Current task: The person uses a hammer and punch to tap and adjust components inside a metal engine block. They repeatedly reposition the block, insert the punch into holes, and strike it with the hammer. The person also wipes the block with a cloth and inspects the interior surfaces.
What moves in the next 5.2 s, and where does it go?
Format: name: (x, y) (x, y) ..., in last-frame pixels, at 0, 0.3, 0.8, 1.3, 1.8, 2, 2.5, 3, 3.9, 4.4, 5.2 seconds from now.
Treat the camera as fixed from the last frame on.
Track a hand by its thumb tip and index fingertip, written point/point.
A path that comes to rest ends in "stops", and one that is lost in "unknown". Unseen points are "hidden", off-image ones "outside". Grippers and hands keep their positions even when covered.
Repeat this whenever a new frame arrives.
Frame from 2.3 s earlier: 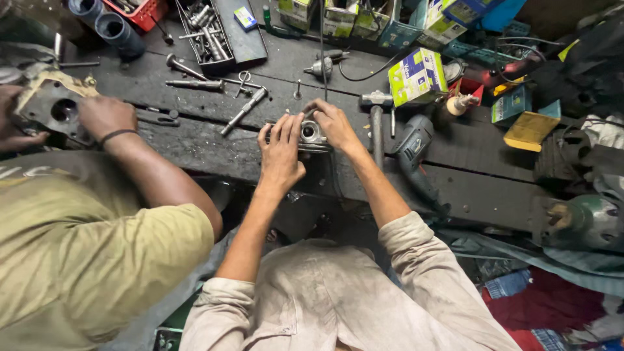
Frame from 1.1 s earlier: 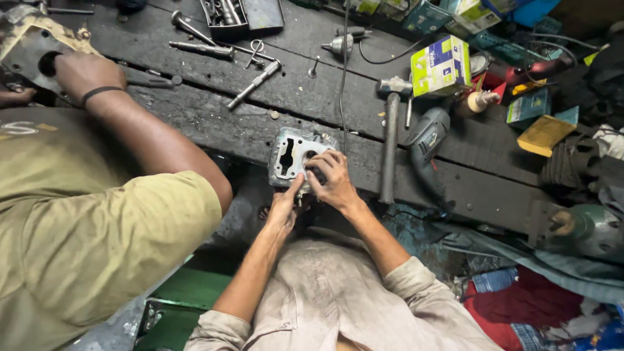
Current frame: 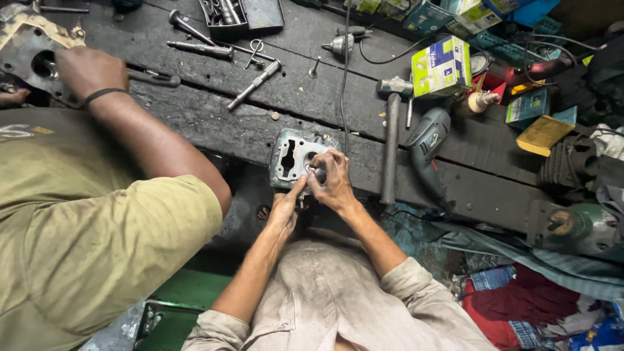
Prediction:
metal engine cylinder head: (302, 162) (302, 161) (304, 160) (300, 161) (298, 166) (297, 163) (299, 161) (298, 159) (312, 165) (334, 131) (299, 156)
left hand: (303, 179)/(306, 175) (303, 180)/(308, 180) (302, 180)/(302, 175) (301, 175)/(306, 176) (299, 181)/(305, 186) (298, 179)/(305, 187) (300, 176)/(307, 179) (299, 175)/(304, 177) (297, 171)/(276, 146) (347, 160)/(323, 113) (291, 181)/(262, 143)
right hand: (310, 175)/(317, 163) (312, 175)/(313, 163) (454, 116)/(459, 106) (314, 153)/(325, 148) (310, 173)/(311, 164) (308, 179)/(306, 170) (311, 175)/(311, 168) (312, 174)/(310, 163) (394, 160)/(394, 155) (386, 105)/(387, 99) (333, 103)/(340, 81)

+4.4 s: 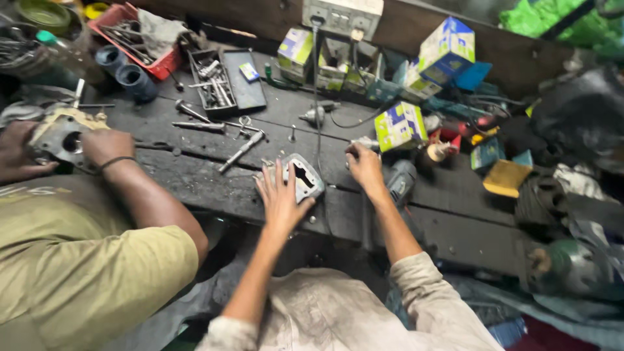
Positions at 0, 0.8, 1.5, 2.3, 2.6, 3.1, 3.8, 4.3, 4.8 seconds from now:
metal engine cylinder head: (300, 179) (270, 203) (266, 210) stops
left hand: (315, 205)/(289, 164) (264, 227)/(236, 194) (250, 226)/(248, 224) stops
right hand: (347, 155)/(348, 149) (297, 155)/(302, 137) (266, 205)/(271, 194) (267, 216)/(263, 204) (262, 225)/(256, 214) (262, 225)/(260, 216) (262, 222)/(264, 207) stops

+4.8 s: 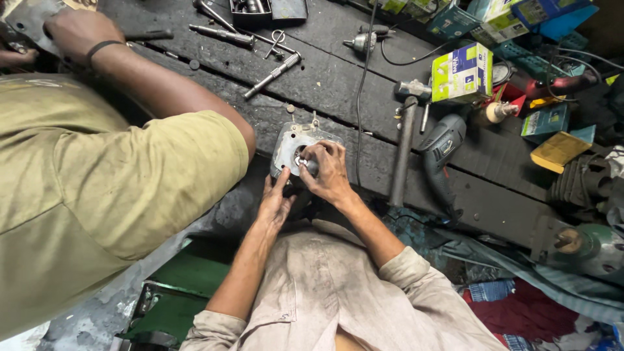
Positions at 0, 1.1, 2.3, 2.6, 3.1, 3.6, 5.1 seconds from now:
left hand: (285, 171)/(280, 165) (285, 167)/(276, 164) (283, 165)/(279, 160) (283, 165)/(281, 160) (284, 164)/(282, 158) (283, 168)/(272, 167) (285, 168)/(267, 142)
right hand: (301, 168)/(307, 156) (296, 164)/(297, 150) (304, 144)/(315, 139) (300, 156)/(305, 148) (302, 170)/(301, 157) (533, 45)/(505, 71) (382, 122)/(384, 111)

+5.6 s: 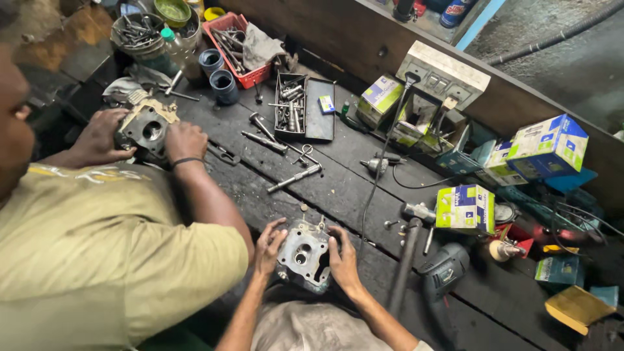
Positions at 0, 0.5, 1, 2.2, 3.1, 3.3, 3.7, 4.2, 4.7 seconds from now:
metal engine cylinder head: (305, 255) (327, 232) (342, 229) (341, 239) (349, 244) (349, 246) (345, 248) (341, 278) (345, 283)
steel punch: (429, 240) (429, 240) (429, 240) (429, 240) (441, 241) (444, 241) (485, 264) (412, 256) (345, 245)
left hand: (284, 234)/(285, 223) (303, 211)/(305, 205) (337, 189)/(335, 186) (322, 245)/(317, 225) (334, 240)/(341, 216) (329, 239)/(337, 223) (326, 241)/(325, 226) (321, 272)/(323, 260) (343, 245)/(352, 234)
right hand: (332, 238)/(331, 228) (351, 216)/(351, 206) (362, 226)/(370, 219) (349, 233)/(361, 212) (423, 255)/(432, 249) (447, 254)/(450, 260) (490, 287)/(477, 285) (402, 278)/(396, 271) (347, 284)/(347, 257)

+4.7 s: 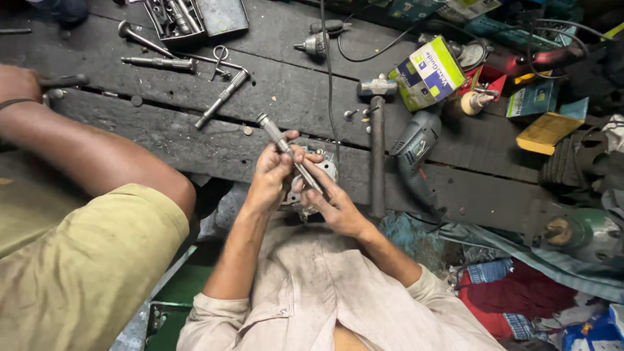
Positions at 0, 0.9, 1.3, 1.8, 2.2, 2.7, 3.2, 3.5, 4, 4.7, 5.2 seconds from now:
hammer with dark handle: (377, 135) (377, 135) (375, 131) (374, 128) (374, 128) (378, 126) (423, 143) (431, 168) (379, 172) (493, 207) (367, 202)
steel punch: (290, 153) (310, 161) (310, 173) (313, 180) (312, 180) (314, 181) (307, 172) (312, 175) (314, 174) (312, 174) (303, 184)
left hand: (287, 154)/(296, 133) (308, 174)/(313, 164) (312, 191)/(314, 181) (308, 196)/(313, 183) (309, 198)/(315, 185) (302, 196)/(315, 185) (304, 188)/(313, 186) stops
right hand: (307, 193)/(300, 161) (381, 137)/(385, 125) (379, 137)/(388, 120) (379, 136)/(386, 134) (378, 136)/(387, 134) (375, 128)/(392, 108) (409, 168)/(446, 136) (407, 191)/(415, 171) (379, 189)/(374, 157) (412, 199)/(418, 150) (347, 199)/(346, 150)

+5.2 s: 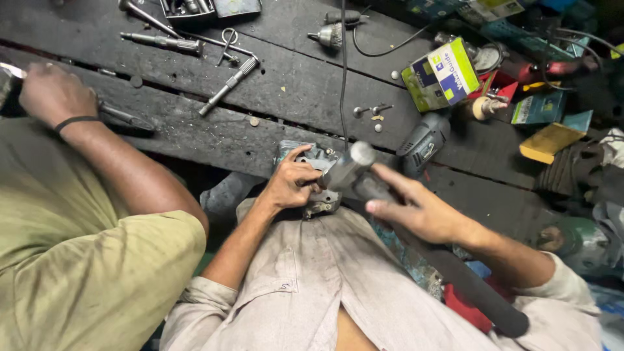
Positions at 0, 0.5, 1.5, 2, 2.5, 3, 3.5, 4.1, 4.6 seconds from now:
metal engine cylinder head: (312, 179) (312, 179) (306, 178) (309, 205) (328, 232) (310, 192) (307, 165) (317, 175) (329, 168)
hammer with dark handle: (395, 210) (402, 163) (395, 146) stops
steel punch: (319, 181) (285, 72) (287, 59) stops
left hand: (309, 184)/(322, 179) (280, 80)/(278, 63) (289, 177)/(267, 154) (238, 177)/(254, 153) (246, 232)/(261, 234) (255, 202)/(261, 198) (278, 185)/(275, 165) (280, 95)/(279, 90) (257, 0)/outside
right hand: (367, 202)/(368, 150) (391, 151)/(418, 119) (332, 180)/(335, 186) (346, 236)/(342, 247) (366, 251)/(368, 263) (351, 222)/(353, 212) (349, 181)/(338, 170) (344, 157)/(336, 150) (387, 177)/(384, 170)

